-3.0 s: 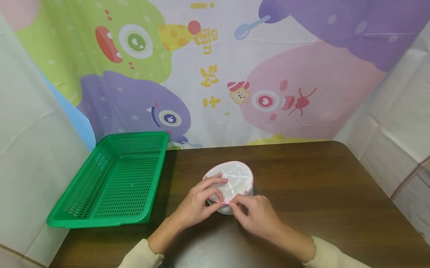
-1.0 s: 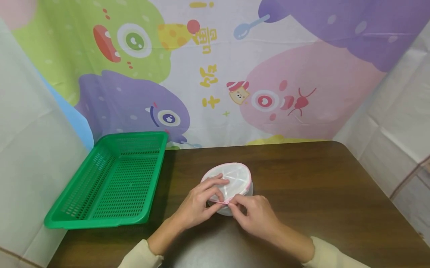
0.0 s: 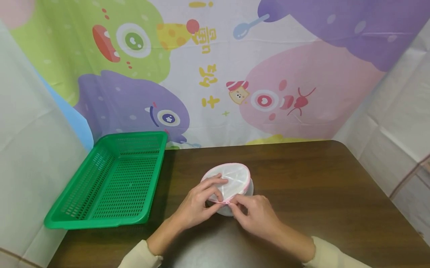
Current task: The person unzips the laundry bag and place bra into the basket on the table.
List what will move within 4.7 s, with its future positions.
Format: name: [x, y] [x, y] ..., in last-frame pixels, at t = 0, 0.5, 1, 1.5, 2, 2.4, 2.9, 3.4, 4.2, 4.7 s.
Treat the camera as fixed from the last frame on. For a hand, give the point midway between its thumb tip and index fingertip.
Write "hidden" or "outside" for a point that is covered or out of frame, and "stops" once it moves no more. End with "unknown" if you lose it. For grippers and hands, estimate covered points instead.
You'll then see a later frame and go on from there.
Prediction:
left hand: [219, 199] [218, 199] [218, 199] [219, 199] [218, 199] [220, 194] [218, 189] [216, 184] [213, 184] [212, 189]
right hand: [229, 204] [229, 204] [229, 204] [229, 205] [229, 205] [234, 206] [234, 206] [237, 201] [241, 197] [243, 191]

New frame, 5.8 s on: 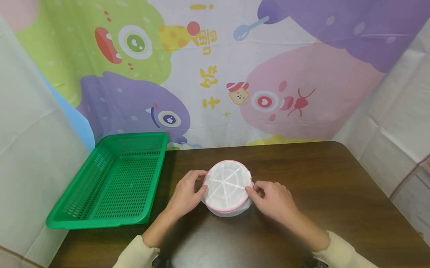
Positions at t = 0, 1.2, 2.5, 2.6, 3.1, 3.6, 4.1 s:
left hand: [206, 179] [210, 190] [218, 200] [219, 200] [209, 184] stops
right hand: [247, 190] [249, 179] [248, 168] [248, 168] [249, 170] [245, 174] [243, 173]

